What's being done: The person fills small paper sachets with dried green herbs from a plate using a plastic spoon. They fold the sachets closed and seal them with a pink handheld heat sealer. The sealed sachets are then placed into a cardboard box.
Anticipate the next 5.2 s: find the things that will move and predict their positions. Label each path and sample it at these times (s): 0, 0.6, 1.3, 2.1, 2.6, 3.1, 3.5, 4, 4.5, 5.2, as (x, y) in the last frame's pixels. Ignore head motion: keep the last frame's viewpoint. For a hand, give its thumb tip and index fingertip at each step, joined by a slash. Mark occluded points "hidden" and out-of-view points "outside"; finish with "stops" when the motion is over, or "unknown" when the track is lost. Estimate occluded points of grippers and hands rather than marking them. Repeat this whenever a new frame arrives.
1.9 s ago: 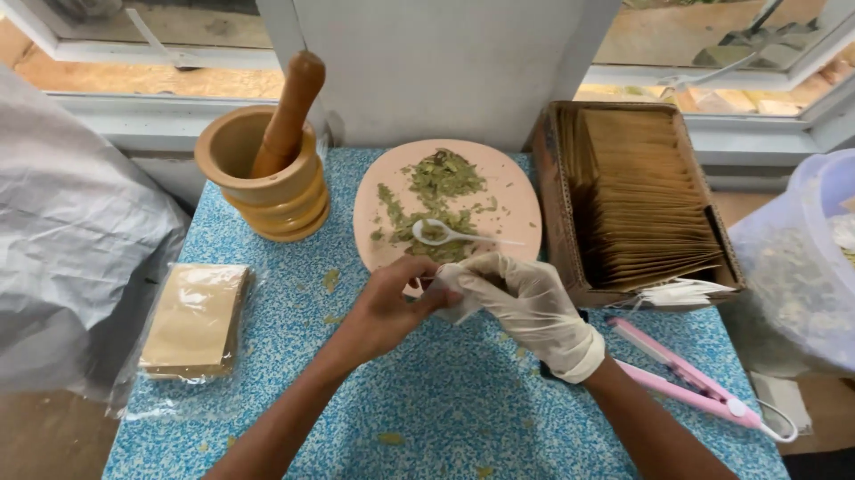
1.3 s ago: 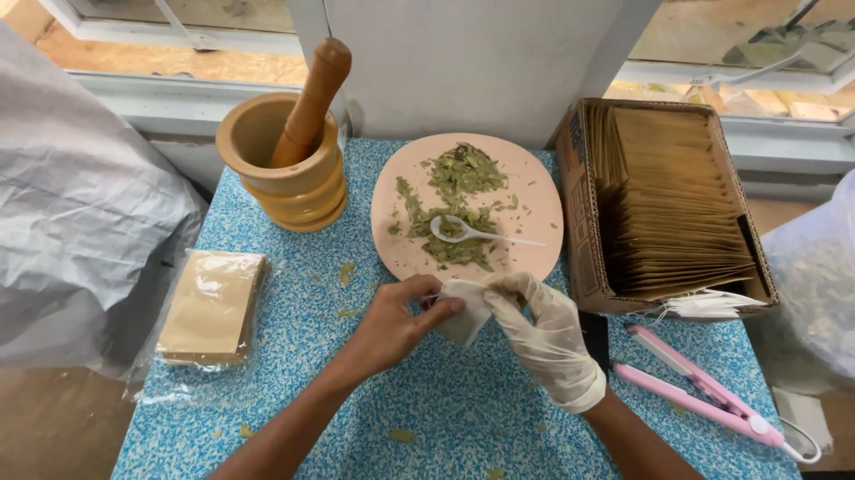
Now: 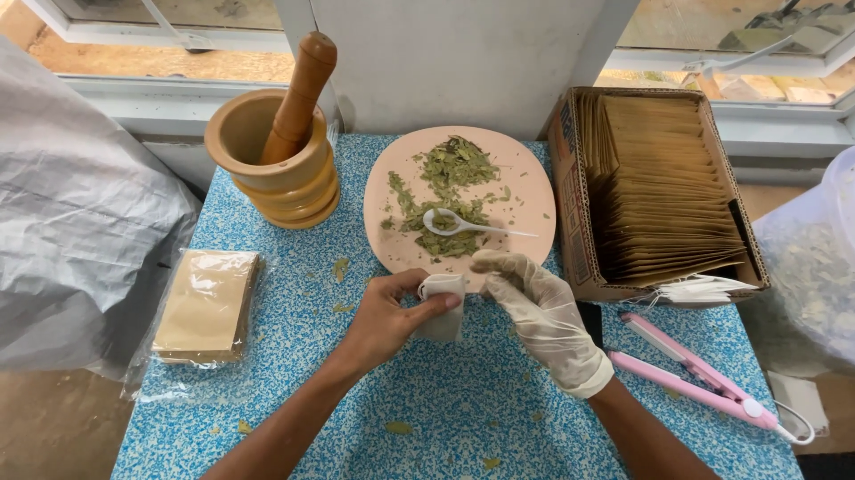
small white paper sachet: (442, 305) (445, 311) (445, 312) (450, 319) (449, 310) (448, 307) (452, 308) (453, 309) (459, 301) (470, 302)
left hand: (460, 300)/(453, 297) (463, 318)/(455, 310) (451, 319)/(453, 295) (462, 329)/(463, 307) (455, 318)/(455, 295) (455, 320)/(454, 293) (456, 321)/(456, 298) (456, 312)/(452, 290) (449, 291)/(450, 286) (450, 286)/(453, 286)
right hand: (480, 278)/(468, 265) (467, 306)/(458, 289) (453, 333)/(448, 312) (459, 338)/(461, 326) (448, 335)/(467, 295) (451, 322)/(450, 307) (465, 310)/(475, 282) (470, 295)/(470, 285) (466, 292)/(472, 285) (475, 288)/(479, 285)

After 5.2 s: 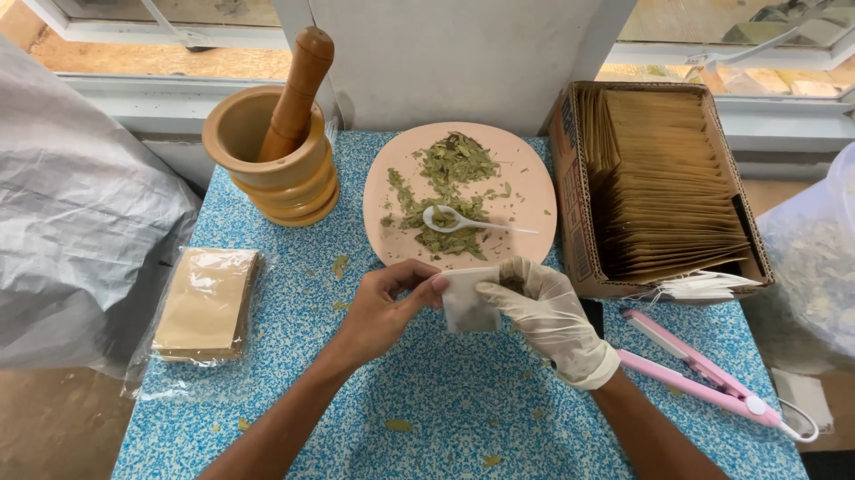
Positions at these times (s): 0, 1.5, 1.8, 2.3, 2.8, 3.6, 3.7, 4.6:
left hand: (450, 283)/(454, 282) (447, 283)/(455, 283) (452, 296)/(462, 291) (448, 291)/(444, 270) (457, 299)/(457, 292) (453, 294)/(459, 292) (454, 298)/(459, 293) (447, 295)/(453, 283)
right hand: (475, 284)/(480, 281) (482, 274)/(483, 267) (485, 261)/(487, 254) (477, 273)/(478, 264) (460, 291)/(461, 278) (468, 293)/(466, 284) (470, 292)/(468, 283) (483, 278)/(486, 275)

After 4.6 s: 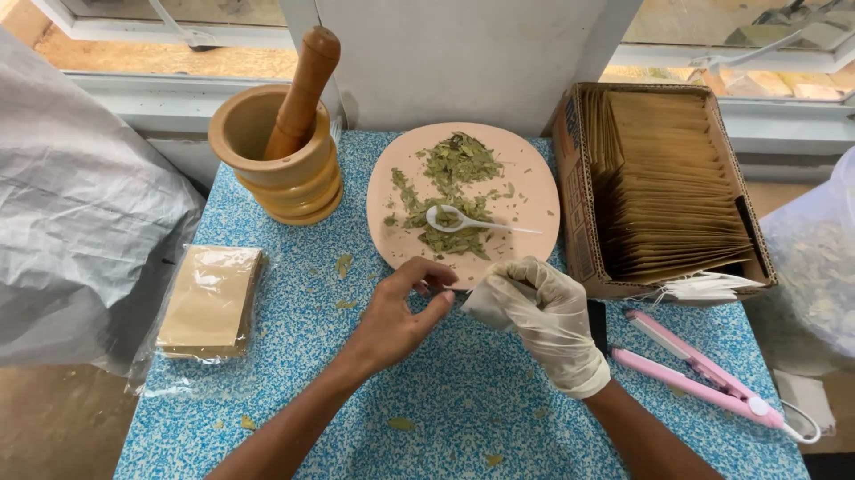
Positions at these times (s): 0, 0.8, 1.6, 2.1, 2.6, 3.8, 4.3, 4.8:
small white paper sachet: (488, 304) (475, 311) (478, 310) (473, 311) (467, 286) (475, 319) (467, 311) (467, 295)
left hand: (451, 294)/(457, 282) (467, 309)/(463, 299) (477, 314)/(468, 275) (464, 304)/(464, 294) (455, 289)/(454, 278) (467, 309)/(466, 298) (465, 301)/(461, 294) (458, 291)/(456, 282)
right hand: (487, 278)/(490, 274) (472, 286)/(476, 283) (464, 291)/(469, 287) (466, 289)/(471, 277) (461, 284)/(475, 250) (462, 289)/(470, 277) (461, 287)/(470, 267) (477, 276)/(483, 272)

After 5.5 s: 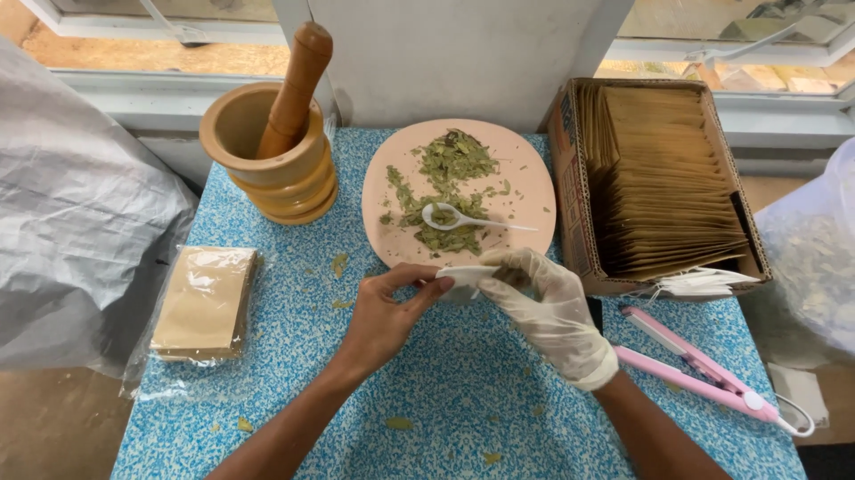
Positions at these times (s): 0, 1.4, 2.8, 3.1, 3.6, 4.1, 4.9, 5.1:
small white paper sachet: (462, 283) (458, 288) (468, 315) stops
pink handheld heat sealer: (696, 373) (577, 323) (526, 302) (525, 302) (527, 302) (526, 302) (526, 308) (527, 309)
left hand: (449, 284)/(449, 277) (440, 287)/(446, 274) (456, 301)/(460, 289) stops
right hand: (472, 281)/(477, 264) (542, 334)/(566, 279) (499, 316)/(510, 277) (498, 314)/(511, 279) (498, 313)/(514, 278) (499, 313)/(512, 278) (499, 317)/(512, 288) (501, 316)/(513, 286)

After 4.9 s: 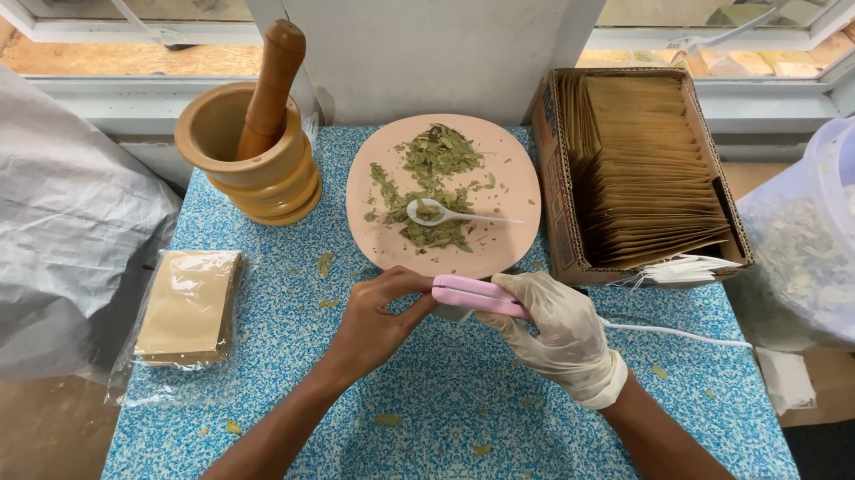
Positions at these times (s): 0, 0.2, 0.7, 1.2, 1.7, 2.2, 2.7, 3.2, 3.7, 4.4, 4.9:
right hand: (484, 312)/(496, 281) (485, 310)/(497, 280) (483, 306)/(493, 273) (484, 303)/(496, 271) (485, 304)/(497, 271) (477, 304)/(490, 270) (488, 306)/(484, 268) (480, 306)/(492, 273) (482, 305)/(495, 273) stops

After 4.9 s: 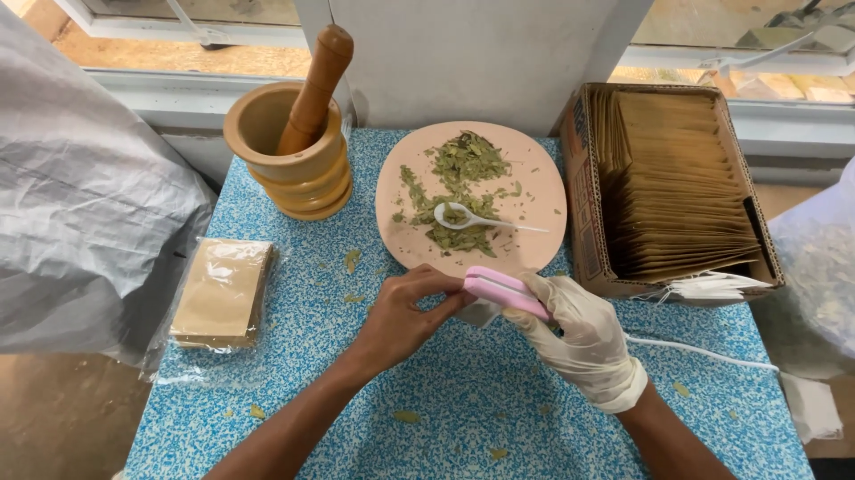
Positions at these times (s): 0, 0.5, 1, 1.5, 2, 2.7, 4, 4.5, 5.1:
small white paper sachet: (478, 311) (480, 309) (479, 309) (479, 309) (478, 309) (477, 309) (471, 289) (463, 283) (459, 268)
pink handheld heat sealer: (530, 303) (529, 303) (530, 302) (528, 303) (527, 304) (527, 305) (634, 358) (695, 377) (708, 384)
left hand: (463, 300)/(470, 281) (466, 299)/(473, 282) (464, 298)/(471, 281) (463, 299)/(469, 282) (462, 299)/(469, 282) (464, 300)/(470, 282) (455, 289)/(459, 277) (449, 281)/(452, 271) (444, 265)/(449, 261)
right hand: (511, 311)/(524, 271) (515, 307)/(523, 270) (513, 308)/(525, 271) (512, 308)/(523, 270) (515, 308)/(524, 271) (512, 308)/(503, 269) (603, 378)/(627, 310) (663, 387)/(688, 330) (452, 281)/(466, 254)

